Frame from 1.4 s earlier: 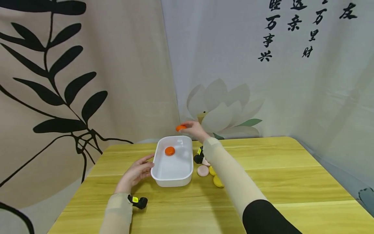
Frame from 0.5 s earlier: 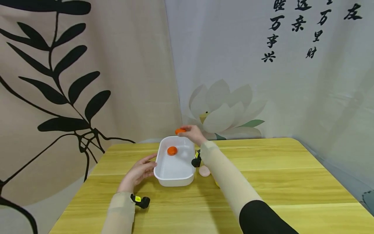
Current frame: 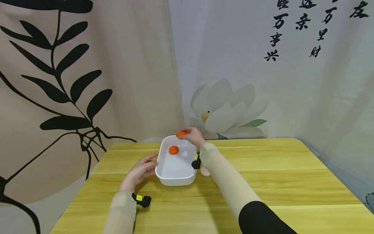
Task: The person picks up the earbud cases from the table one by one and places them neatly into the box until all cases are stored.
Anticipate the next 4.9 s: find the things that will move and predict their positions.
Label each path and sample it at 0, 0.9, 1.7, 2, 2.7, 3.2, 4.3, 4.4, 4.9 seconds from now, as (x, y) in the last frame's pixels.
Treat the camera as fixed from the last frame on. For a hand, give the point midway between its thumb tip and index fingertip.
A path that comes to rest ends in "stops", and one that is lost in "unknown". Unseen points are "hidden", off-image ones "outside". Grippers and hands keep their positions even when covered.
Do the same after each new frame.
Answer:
round orange earbud case: (181, 135) (183, 138) (188, 150) stops
right hand: (177, 134) (178, 138) (179, 137) (180, 135) (200, 136) (217, 154) (220, 170) (220, 171) (220, 179)

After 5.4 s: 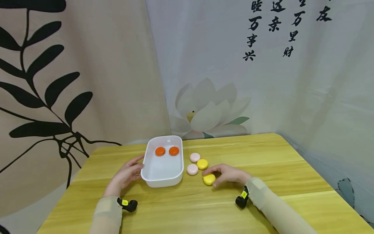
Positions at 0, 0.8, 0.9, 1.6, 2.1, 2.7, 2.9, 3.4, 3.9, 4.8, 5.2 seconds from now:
round yellow earbud case: (209, 179) (209, 178) (209, 178) (211, 168) (212, 161) (209, 156) (209, 155) (209, 151) (206, 151) (202, 147) (196, 145)
right hand: (204, 180) (203, 178) (203, 178) (205, 167) (206, 161) (203, 156) (203, 155) (203, 151) (200, 150) (196, 147) (191, 146)

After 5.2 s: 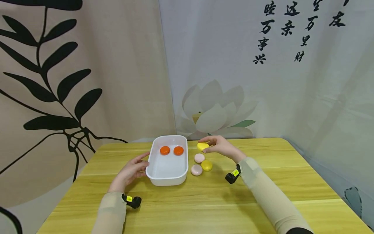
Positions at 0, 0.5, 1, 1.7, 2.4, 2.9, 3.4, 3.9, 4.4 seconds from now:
round yellow earbud case: (203, 146) (198, 144) (192, 144) (184, 142) (180, 141) (177, 141) (172, 141) (169, 140) (167, 140)
right hand: (197, 147) (192, 145) (187, 143) (178, 142) (174, 141) (170, 142) (166, 141) (163, 141) (161, 140)

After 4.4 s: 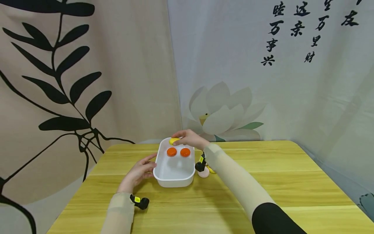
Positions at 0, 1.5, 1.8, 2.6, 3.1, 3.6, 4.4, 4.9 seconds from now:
round yellow earbud case: (175, 141) (170, 144) (169, 145) (168, 150) (168, 151) (175, 160) stops
right hand: (169, 141) (164, 144) (164, 145) (163, 151) (162, 152) (162, 149) (167, 145) (181, 139)

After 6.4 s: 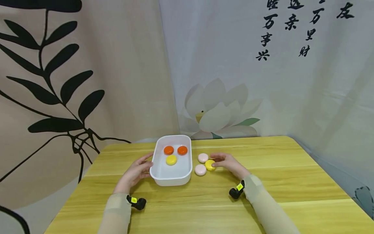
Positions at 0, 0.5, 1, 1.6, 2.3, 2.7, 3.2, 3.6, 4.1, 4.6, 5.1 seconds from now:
round yellow earbud case: (210, 165) (210, 165) (210, 165) (211, 165) (211, 163) (211, 161) (211, 159) (213, 156) (213, 152) (213, 149) (212, 146)
right hand: (207, 160) (205, 162) (205, 163) (204, 165) (205, 162) (205, 160) (206, 158) (207, 155) (207, 151) (207, 148) (206, 145)

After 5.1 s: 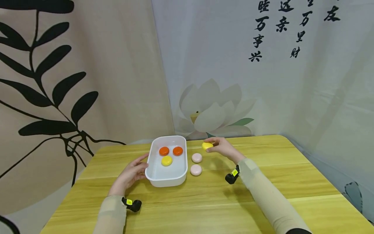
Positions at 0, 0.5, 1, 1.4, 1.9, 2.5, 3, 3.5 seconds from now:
round yellow earbud case: (207, 146) (207, 142) (206, 140) (206, 140) (205, 140) (205, 139) (203, 139) (201, 138)
right hand: (202, 145) (202, 142) (201, 140) (200, 140) (200, 139) (199, 139) (198, 138) (195, 138)

